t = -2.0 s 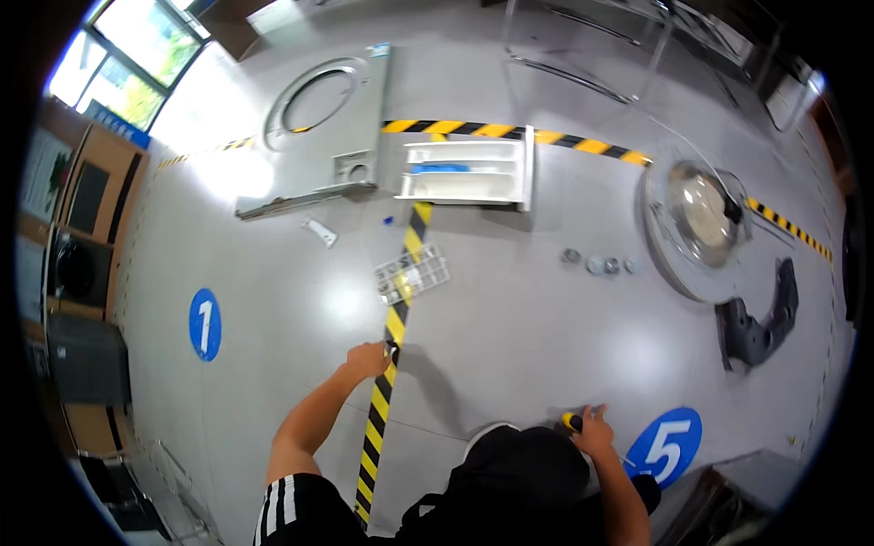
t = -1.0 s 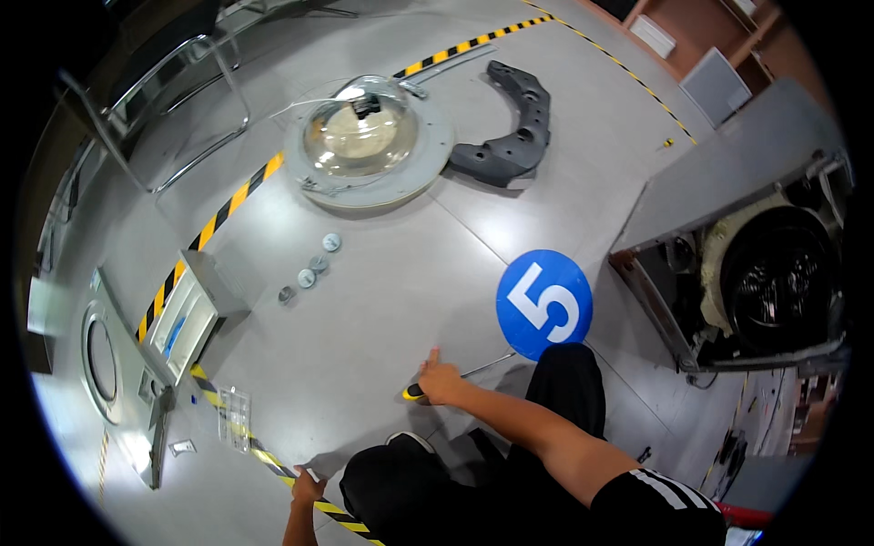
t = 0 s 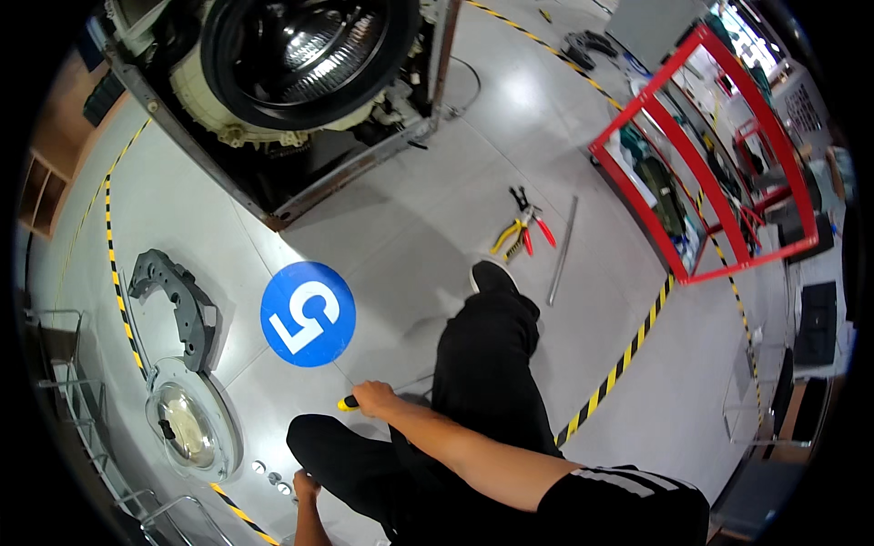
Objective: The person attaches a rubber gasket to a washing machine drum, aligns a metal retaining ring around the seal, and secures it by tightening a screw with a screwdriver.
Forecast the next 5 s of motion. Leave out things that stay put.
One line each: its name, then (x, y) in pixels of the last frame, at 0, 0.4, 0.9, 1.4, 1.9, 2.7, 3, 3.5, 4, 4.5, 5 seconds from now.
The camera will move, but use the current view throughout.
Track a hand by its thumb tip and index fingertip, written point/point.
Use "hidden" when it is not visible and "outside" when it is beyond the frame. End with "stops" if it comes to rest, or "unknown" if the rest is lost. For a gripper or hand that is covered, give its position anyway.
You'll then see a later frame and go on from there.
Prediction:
yellow and black screwdriver: (366, 399) (385, 386) (507, 268) (614, 169) (541, 112) (492, 37) hidden (528, 37) (538, 170) (505, 205) (552, 234)
left hand: (316, 472)/(312, 475) (414, 510)/(405, 511) (398, 538)/(392, 535) outside (545, 532)/(536, 533) (584, 510)/(578, 512) (588, 514)/(578, 516) (235, 374)/(249, 379) (305, 133)/(319, 138) (384, 164)/(395, 158) (409, 175)/(415, 173)
right hand: (365, 402)/(360, 398) (391, 402)/(373, 394) (502, 321)/(483, 298) (606, 249)/(595, 237) (543, 221)/(527, 215) (502, 192)/(504, 185) (266, 3)/(292, 19) (538, 158)/(542, 144) (534, 212)/(543, 204) (492, 238)/(501, 234) (532, 251)/(542, 248)

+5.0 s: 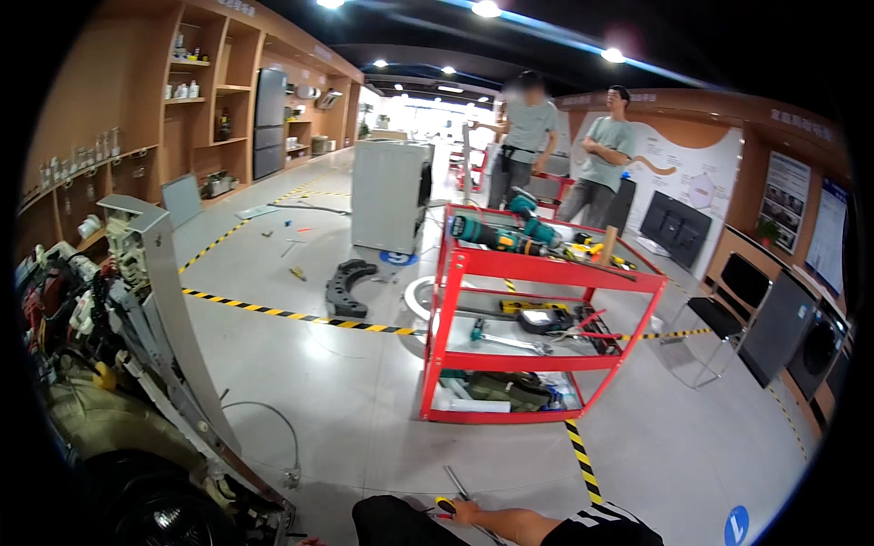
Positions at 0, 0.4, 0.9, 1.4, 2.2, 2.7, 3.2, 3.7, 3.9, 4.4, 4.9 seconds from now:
yellow and black screwdriver: (455, 509) (437, 512) (361, 515) (366, 515) (352, 513) (352, 513) (352, 513) (352, 513) (352, 513) (352, 513) hidden
left hand: outside/(310, 544) outside outside outside outside outside unknown
right hand: (448, 517)/(452, 506) (442, 519)/(441, 514) (377, 522)/(377, 507) (384, 520)/(385, 502) (363, 487)/(366, 477) (173, 498)/(167, 492) (130, 525)/(97, 464) (144, 502)/(106, 474) (143, 501)/(111, 481) (147, 497)/(113, 479) (136, 512)/(111, 476)

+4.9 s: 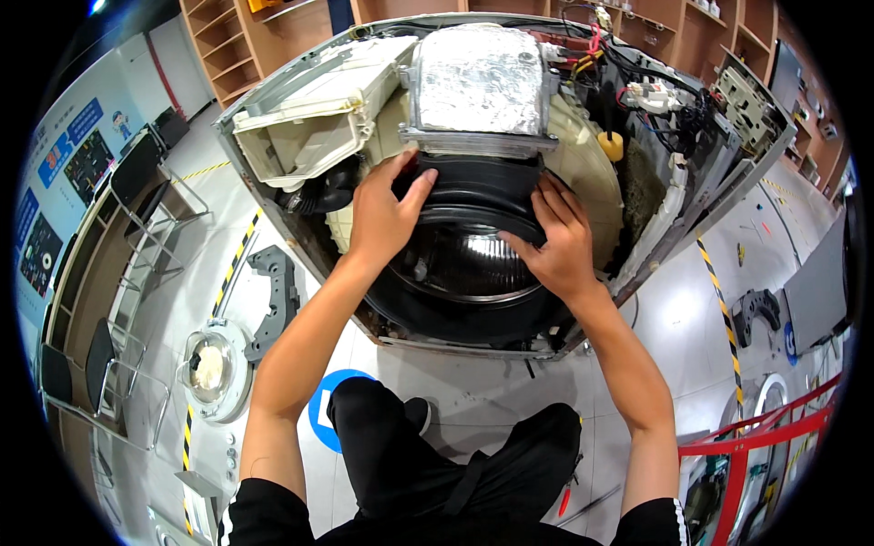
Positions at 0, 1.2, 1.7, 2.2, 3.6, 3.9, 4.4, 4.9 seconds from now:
black rubber gasket: (467, 253) (484, 252) (482, 246) (492, 246) (484, 253) stops
left hand: (431, 176)/(413, 155) (448, 185)/(439, 155) (455, 165)/(451, 160) (446, 141)/(444, 144) (438, 172)/(438, 150) (435, 170)/(431, 147) (429, 166)/(423, 143) (430, 168)/(424, 141)
right hand: (514, 229)/(532, 193) (550, 171)/(567, 167) (596, 161)/(605, 175) (578, 164)/(595, 148) (547, 166)/(547, 161) (544, 170)/(556, 170) (535, 189)/(546, 164) (544, 175)/(554, 155)

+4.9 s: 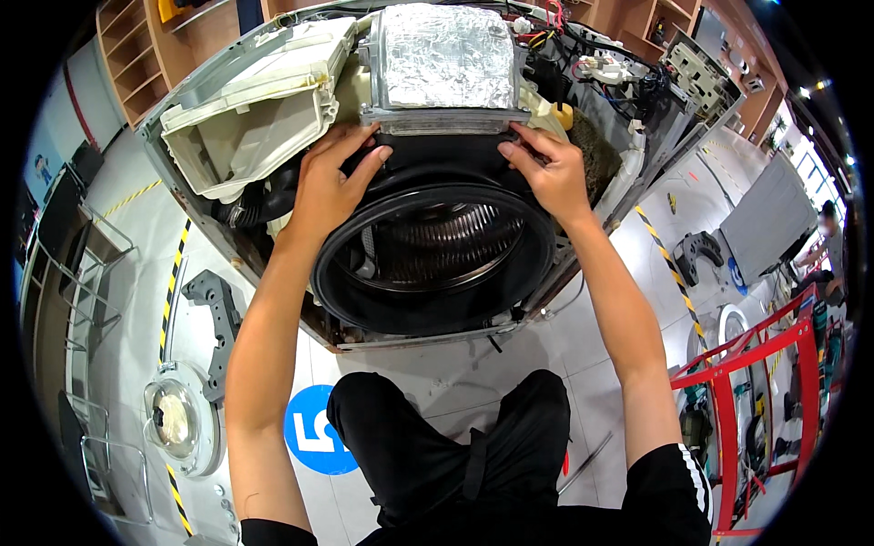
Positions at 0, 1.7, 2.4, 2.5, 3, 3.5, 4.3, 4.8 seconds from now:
left hand: (383, 154)/(374, 126) (381, 158)/(378, 147) (389, 153)/(364, 137) (395, 157)/(372, 134) (368, 132)/(368, 132) (365, 131)/(351, 131) (369, 132)/(371, 131) (375, 130)/(376, 137)
right hand: (504, 150)/(509, 129) (496, 156)/(503, 146) (500, 146)/(515, 141) (499, 147)/(509, 144) (518, 136)/(503, 145) (504, 131)/(501, 137) (505, 131)/(504, 130) (515, 135)/(516, 138)

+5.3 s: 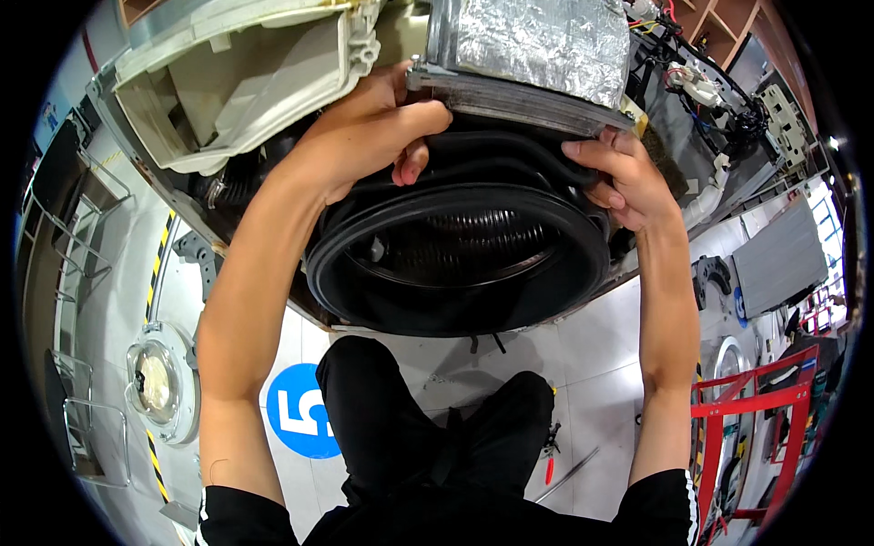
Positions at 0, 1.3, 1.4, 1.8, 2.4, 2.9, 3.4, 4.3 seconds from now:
black rubber gasket: (459, 239) (432, 237) (435, 235) (445, 227) (451, 229) (455, 231) (457, 234) (477, 241)
left hand: (450, 119)/(438, 105) (447, 136)/(452, 106) (459, 121)/(466, 98) (470, 103)/(461, 102) (436, 91)/(425, 68) (428, 88)/(417, 82) (437, 95)/(430, 87) (422, 131)/(408, 101)
right hand: (567, 152)/(558, 141) (597, 120)/(585, 115) (600, 124)/(590, 116) (596, 129)/(587, 119) (580, 138)/(580, 139) (579, 137)/(572, 129) (590, 130)/(578, 121) (587, 170)/(610, 147)

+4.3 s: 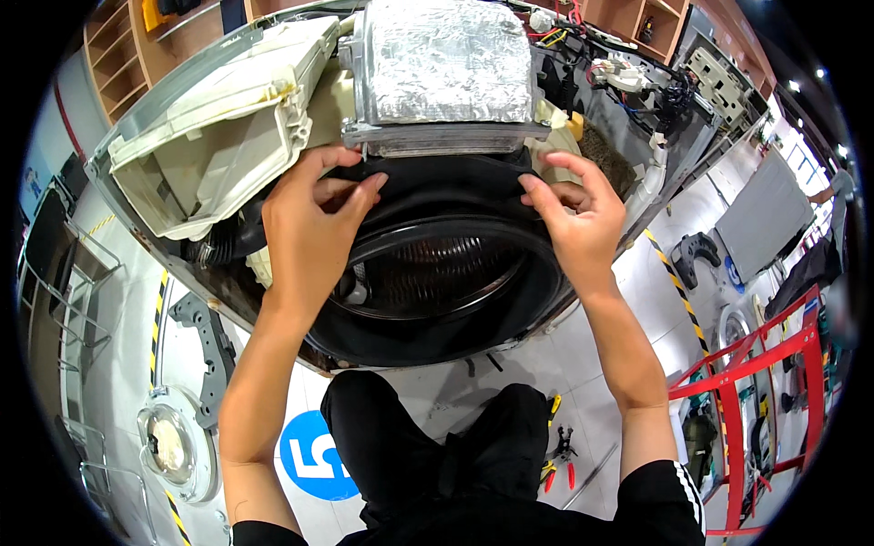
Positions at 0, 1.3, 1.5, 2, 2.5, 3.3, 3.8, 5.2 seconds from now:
black rubber gasket: (434, 266) (428, 263) (426, 266) (430, 269) (423, 266) (445, 258) (451, 258) (466, 255)
left hand: (370, 179)/(354, 155) (376, 185)/(369, 166) (376, 183)/(366, 167) (368, 174)/(360, 166) (385, 180)/(352, 159) (371, 181)/(346, 176) (368, 175)/(350, 167) (328, 181)/(317, 177)
right hand: (524, 182)/(542, 156) (505, 186)/(512, 175) (500, 179)/(508, 168) (497, 180)/(505, 172) (492, 164)/(501, 153) (499, 171)/(501, 178) (493, 160)/(496, 157) (489, 164)/(478, 155)

